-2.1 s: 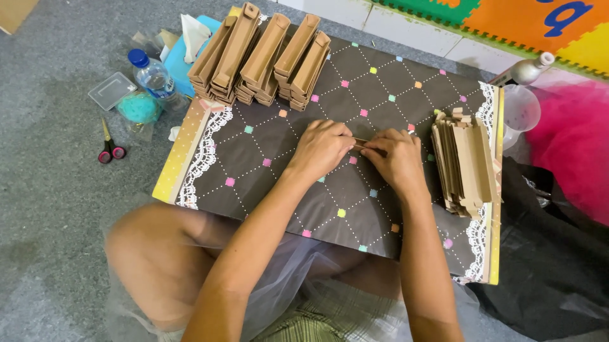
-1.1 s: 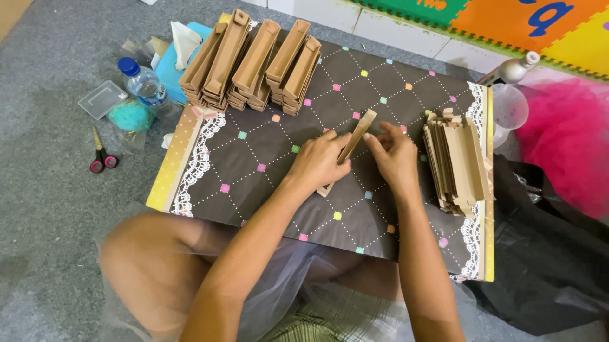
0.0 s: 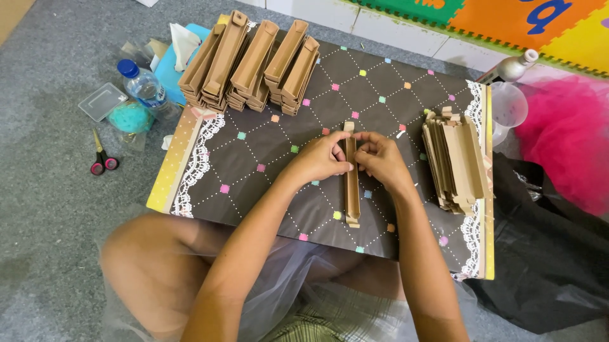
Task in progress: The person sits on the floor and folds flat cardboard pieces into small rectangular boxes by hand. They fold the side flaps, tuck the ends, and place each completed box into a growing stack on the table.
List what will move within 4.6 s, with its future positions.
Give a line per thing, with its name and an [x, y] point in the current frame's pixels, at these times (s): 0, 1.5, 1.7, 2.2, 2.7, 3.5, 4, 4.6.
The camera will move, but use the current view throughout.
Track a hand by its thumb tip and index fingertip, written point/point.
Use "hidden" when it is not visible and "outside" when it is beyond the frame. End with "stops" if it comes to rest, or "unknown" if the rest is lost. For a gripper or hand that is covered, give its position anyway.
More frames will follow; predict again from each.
narrow brown cardboard box: [351, 176] [353, 183] [352, 183] [352, 185] [355, 185] [348, 145] [344, 148] [344, 169]
left hand: [346, 168]/[349, 136] [348, 172]/[348, 140] [348, 174]/[351, 141] [348, 174]/[349, 140] [337, 161]/[349, 138] [338, 158]/[338, 145] [341, 166]/[350, 136] [344, 161]/[344, 131]
right hand: [359, 158]/[356, 140] [353, 148]/[354, 141] [353, 147]/[355, 144] [356, 148]/[355, 146] [348, 150]/[355, 134] [364, 150]/[361, 148] [364, 141]/[372, 132] [351, 152]/[355, 134]

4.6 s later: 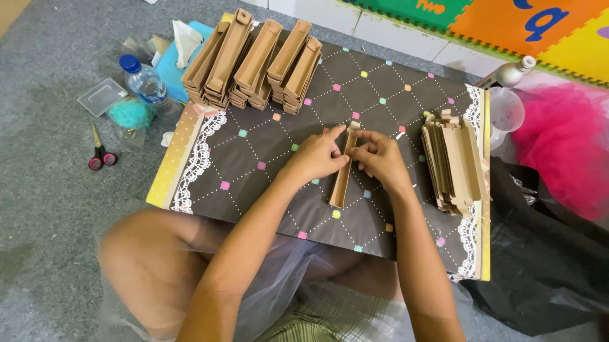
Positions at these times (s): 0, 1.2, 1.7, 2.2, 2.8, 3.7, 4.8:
narrow brown cardboard box: [344, 169] [342, 178] [341, 182] [346, 181] [348, 172] [349, 147] [354, 145]
left hand: [345, 161]/[345, 131] [344, 167]/[346, 139] [345, 170]/[354, 143] [347, 168]/[354, 139] [335, 146]/[344, 132] [338, 156]/[336, 142] [332, 154]/[336, 144]
right hand: [351, 152]/[356, 135] [360, 150]/[356, 141] [354, 152]/[357, 150] [357, 149]/[355, 144] [346, 152]/[349, 141] [358, 161]/[355, 153] [383, 156]/[381, 147]

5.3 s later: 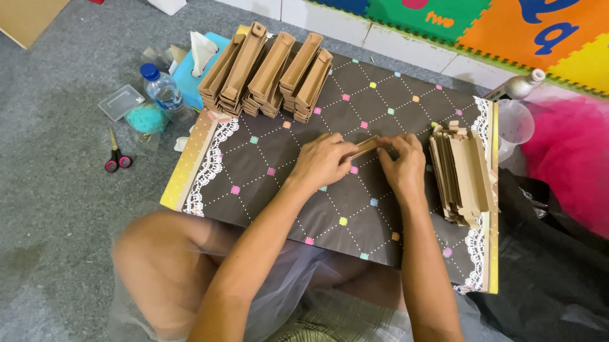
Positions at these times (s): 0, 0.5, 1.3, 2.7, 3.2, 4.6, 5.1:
narrow brown cardboard box: [356, 152] [355, 163] [357, 152] [361, 154] [357, 138] [359, 148] [350, 158]
left hand: [347, 161]/[351, 155] [345, 157]/[350, 155] [346, 159]/[347, 156] [342, 158]/[343, 155] [347, 160]/[355, 149] [330, 150]/[334, 148] [316, 169]/[318, 170]
right hand: [380, 153]/[378, 144] [357, 154]/[359, 148] [367, 166]/[362, 159] [378, 166]/[376, 159] [352, 173]/[360, 170] [383, 161]/[382, 156] [386, 160]/[390, 139]

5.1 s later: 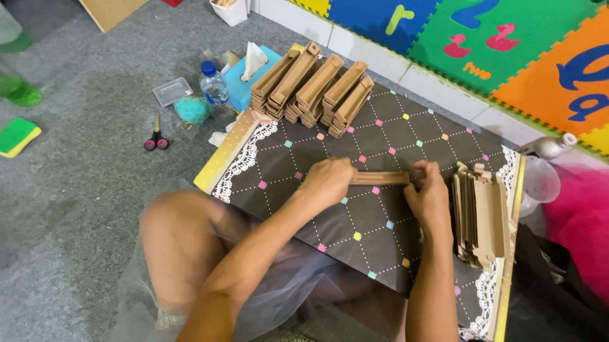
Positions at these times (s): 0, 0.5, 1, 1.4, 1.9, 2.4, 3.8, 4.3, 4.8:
narrow brown cardboard box: [376, 178] [281, 76] [295, 66] [300, 69] stops
brown cardboard box blank: [489, 217] [489, 217] [489, 217] [489, 217] [489, 217] [491, 215] [394, 167] stops
brown cardboard box blank: hidden hidden hidden hidden hidden hidden [491, 168] [495, 187] [487, 192]
left hand: [342, 181]/[344, 183] [263, 119]/[261, 109] [283, 98]/[280, 92] [288, 101]/[281, 95] [328, 110]/[328, 100] [402, 187]/[406, 183] [360, 174]/[367, 171] stops
right hand: [410, 187]/[417, 168] [410, 175]/[416, 168] [405, 173]/[410, 167] [405, 174]/[409, 168] [411, 171]/[416, 167] [472, 195]/[473, 198] [435, 169]/[441, 167] [481, 196]/[479, 188] [475, 205]/[476, 198]

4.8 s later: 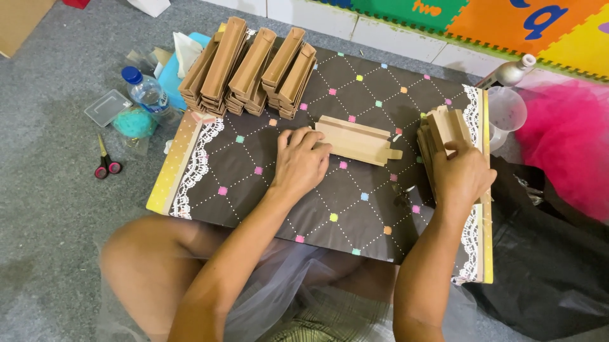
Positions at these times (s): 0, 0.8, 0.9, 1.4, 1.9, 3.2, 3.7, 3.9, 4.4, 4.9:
brown cardboard box blank: [453, 143] [460, 155] stops
left hand: [323, 155]/[328, 151] [319, 150]/[317, 143] [316, 149]/[314, 144] [341, 149]/[338, 142] [339, 148]/[338, 145] [344, 152]/[346, 131] [348, 156]/[347, 129] [347, 155]/[349, 127] [344, 151]/[343, 146] [347, 156]/[345, 152]
right hand: [445, 157]/[445, 149] [353, 156]/[353, 153] [356, 154]/[355, 154] [352, 151]/[353, 145] [358, 150]/[354, 143] [361, 145]/[361, 134] [352, 151]/[350, 140] [353, 154]/[354, 143] [355, 152]/[360, 152] [361, 154]/[363, 148]

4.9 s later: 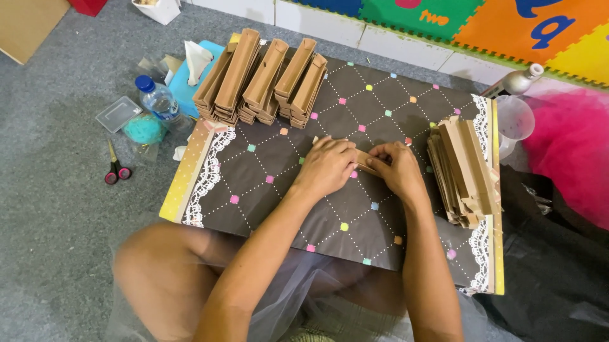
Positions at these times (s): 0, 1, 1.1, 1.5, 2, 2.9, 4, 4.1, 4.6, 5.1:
brown cardboard box blank: [363, 159] [360, 156] [358, 156] [362, 153] [359, 152] [357, 154] [354, 171] [355, 173] [352, 180] [349, 187]
left hand: [355, 165]/[353, 161] [347, 159]/[347, 156] [347, 158]/[352, 154] [345, 155]/[352, 154] [344, 156]/[348, 156] [344, 158]/[352, 151] [356, 173]/[353, 155] [356, 161]/[354, 141] [353, 169]/[356, 144] [355, 170]/[355, 141]
right hand: [369, 164]/[371, 157] [368, 165]/[375, 163] [363, 164]/[363, 159] [376, 162]/[379, 157] [368, 163]/[375, 158] [362, 161]/[362, 156] [361, 152]/[369, 137] [363, 152]/[371, 136] [362, 153]/[362, 148] [361, 153]/[361, 148]

